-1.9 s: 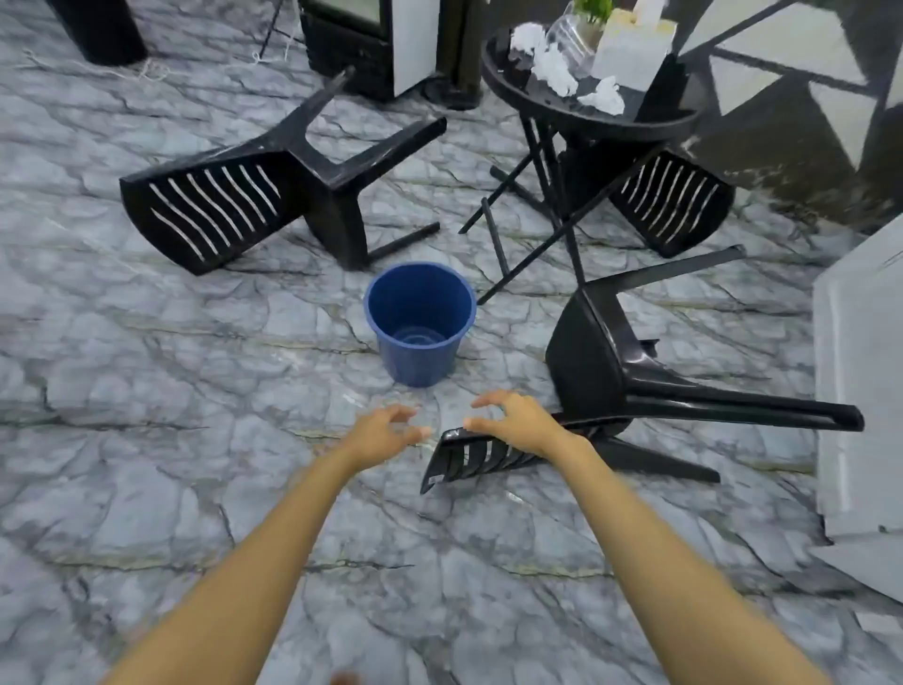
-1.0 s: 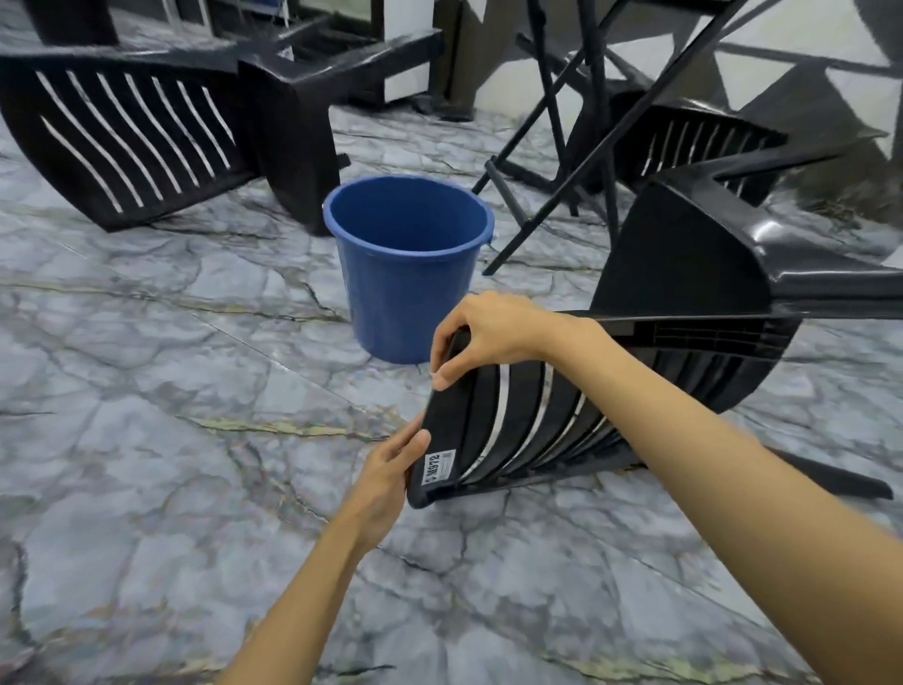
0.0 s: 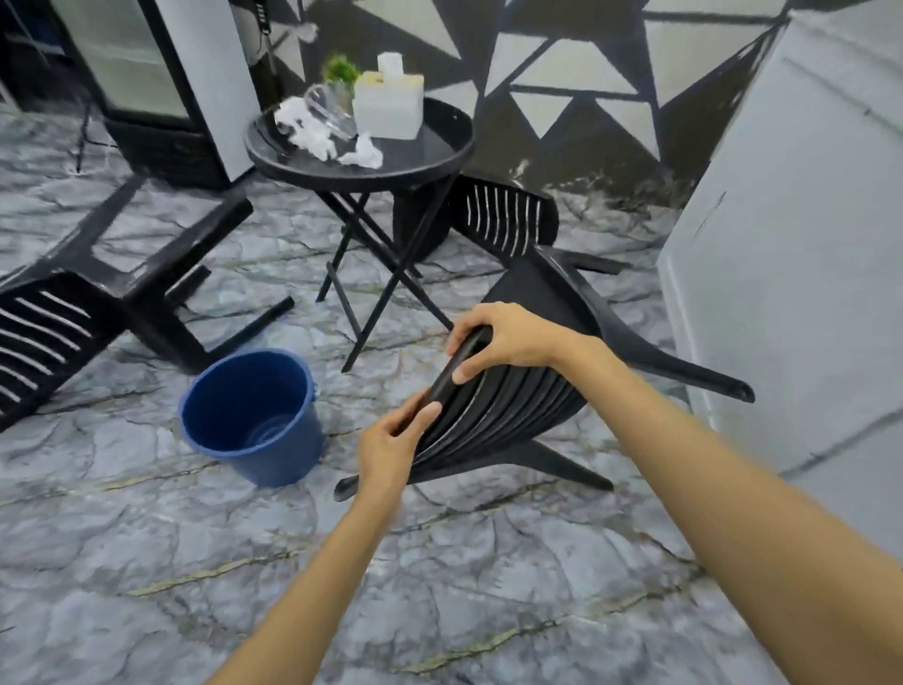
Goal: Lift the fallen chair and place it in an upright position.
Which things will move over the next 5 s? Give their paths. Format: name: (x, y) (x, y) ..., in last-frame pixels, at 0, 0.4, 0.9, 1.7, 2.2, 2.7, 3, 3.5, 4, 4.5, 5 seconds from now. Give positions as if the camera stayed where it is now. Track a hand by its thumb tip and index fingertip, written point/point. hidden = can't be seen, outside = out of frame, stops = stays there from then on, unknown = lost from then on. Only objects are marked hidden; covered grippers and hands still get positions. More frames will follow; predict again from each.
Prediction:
black plastic chair: (522, 374) (617, 332) (671, 295) (647, 309) (633, 317) (635, 325) (638, 335) (664, 339) (653, 352) (599, 360) (528, 356)
left hand: (437, 403)/(426, 388) (601, 304)/(591, 285) (698, 296)/(689, 264) (557, 342)/(527, 315) (533, 354)/(515, 338) (547, 339)/(527, 311) (619, 303)/(581, 276) (743, 226)/(698, 226) (724, 240)/(698, 232) (676, 285)/(657, 271) (594, 300)/(585, 282)
right hand: (447, 377)/(447, 356) (624, 275)/(613, 259) (781, 199)/(760, 194) (796, 189)/(766, 187) (778, 209)/(736, 191) (814, 199)/(804, 184) (850, 206)/(844, 189) outside outside (858, 232)/(859, 217) (757, 192)/(752, 182)

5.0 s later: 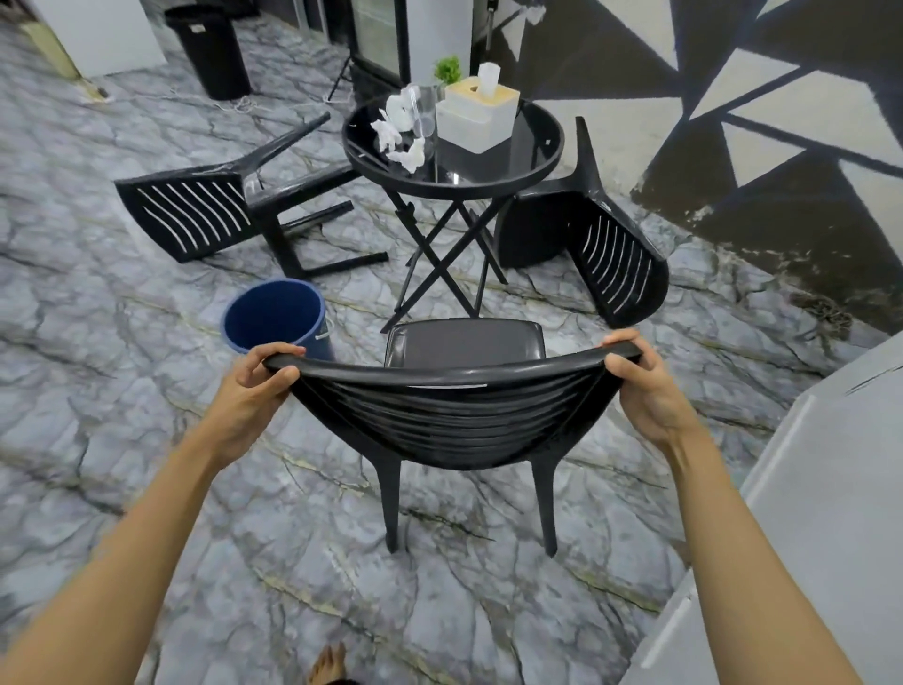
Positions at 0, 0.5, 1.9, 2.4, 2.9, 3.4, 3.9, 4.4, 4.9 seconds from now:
black plastic chair: (463, 403) (476, 416) (424, 501) stops
left hand: (293, 370)/(301, 351) (364, 379)/(369, 358) (791, 305)/(768, 293) (779, 247)/(757, 235) (732, 204)/(710, 199) (689, 155)/(664, 157) (691, 162)/(667, 173) (717, 210)/(702, 223) (684, 256)/(673, 263)
right hand: (603, 360)/(607, 344) (663, 395)/(659, 380) (833, 308)/(842, 312) (802, 247)/(804, 243) (754, 204)/(751, 203) (699, 152)/(689, 151) (687, 164)/(665, 167) (708, 205)/(686, 212) (689, 250)/(672, 259)

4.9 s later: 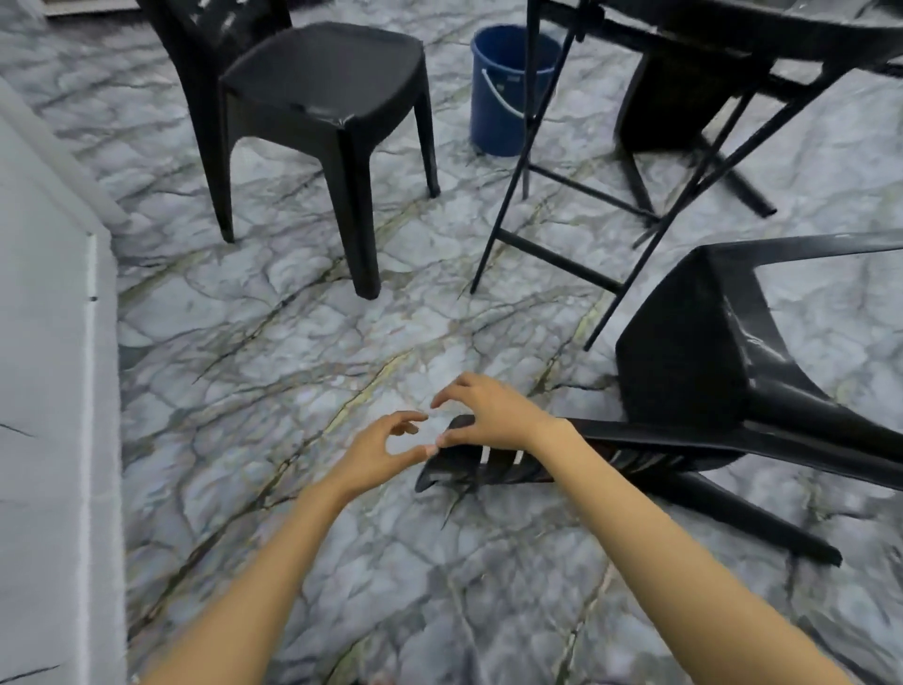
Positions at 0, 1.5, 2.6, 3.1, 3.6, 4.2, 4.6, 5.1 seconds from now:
black plastic chair: (705, 403) (870, 351) outside outside outside outside outside outside
left hand: (435, 446)/(431, 421) outside unknown
right hand: (433, 440)/(433, 404) outside unknown

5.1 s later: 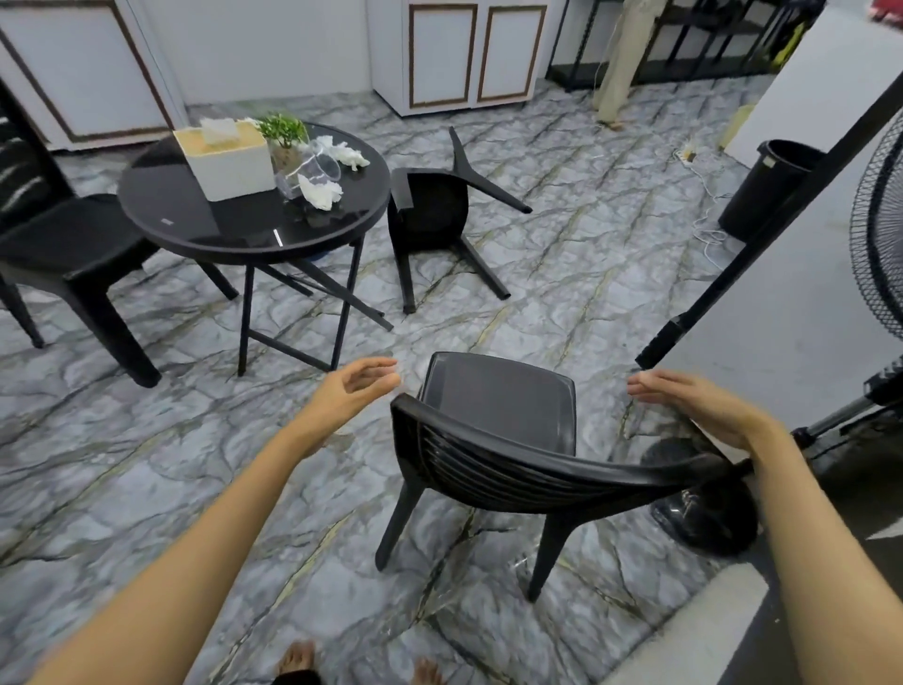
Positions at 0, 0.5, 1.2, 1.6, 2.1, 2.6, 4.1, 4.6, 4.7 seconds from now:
left hand: (399, 378)/(402, 363) (47, 347)/(40, 334) outside outside outside outside (152, 11)/(168, 18) (258, 10)/(273, 16) (277, 11)/(291, 18)
right hand: (636, 381)/(623, 388) (131, 323)/(166, 302) outside outside outside outside (161, 17)/(182, 33) (261, 19)/(273, 35) (280, 22)/(292, 38)

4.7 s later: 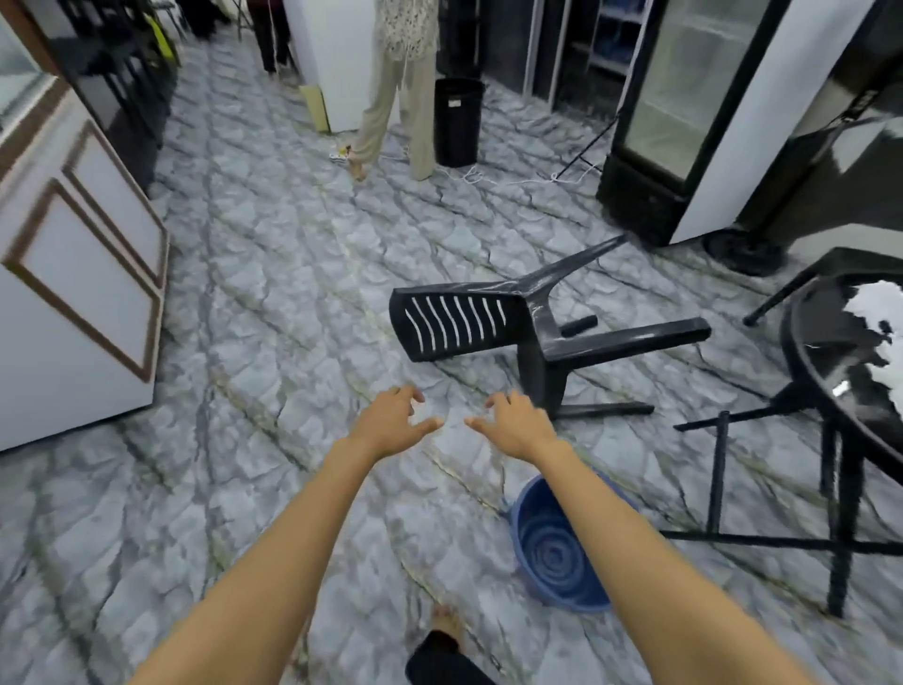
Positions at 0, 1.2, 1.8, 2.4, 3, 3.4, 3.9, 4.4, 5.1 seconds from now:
black plastic chair: (533, 328) (533, 328) (533, 328) (533, 328) (523, 332) (522, 331) (533, 304) (574, 268) (628, 247)
left hand: (443, 417)/(422, 400) (409, 211)/(415, 210) (441, 209)/(455, 213) (402, 263)/(416, 271) (395, 288)/(401, 299) (392, 287)/(397, 297) (431, 211)/(434, 221) (507, 130)/(515, 141) (618, 79)/(629, 92)
right hand: (467, 418)/(490, 404) (423, 223)/(441, 239) (444, 222)/(456, 242) (397, 279)/(399, 294) (393, 292)/(407, 303) (394, 294)/(406, 302) (419, 213)/(430, 217) (497, 131)/(503, 148) (609, 77)/(589, 92)

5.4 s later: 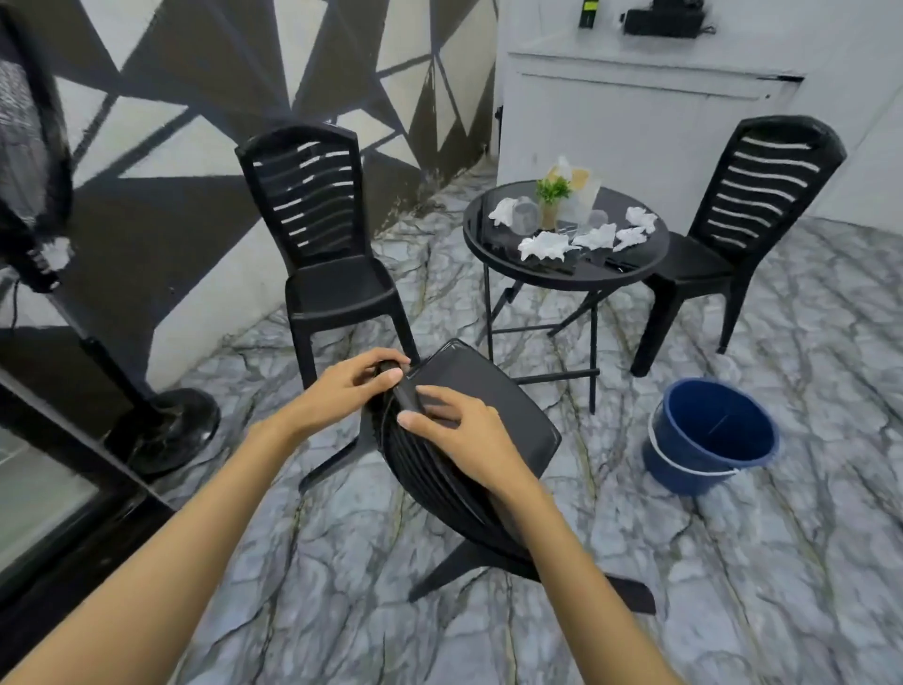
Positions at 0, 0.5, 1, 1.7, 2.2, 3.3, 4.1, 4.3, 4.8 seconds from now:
black plastic chair: (459, 452) (418, 432) (410, 424) (386, 417) (389, 430) (495, 461) (525, 453) stops
left hand: (404, 370)/(418, 364) (313, 337)/(322, 320) (285, 319)/(292, 305) (236, 304)/(242, 298) (222, 335)/(235, 321) (378, 352)/(386, 335) (430, 361)/(433, 341) (424, 351)/(429, 334) (414, 366)/(423, 350)
right hand: (396, 416)/(404, 397) (443, 485)/(442, 454) (441, 462)/(454, 447) (363, 400)/(373, 397) (402, 411)/(408, 403) (574, 483)/(578, 475) (669, 463)/(669, 450) (658, 451)/(660, 442) (653, 463)/(654, 449)

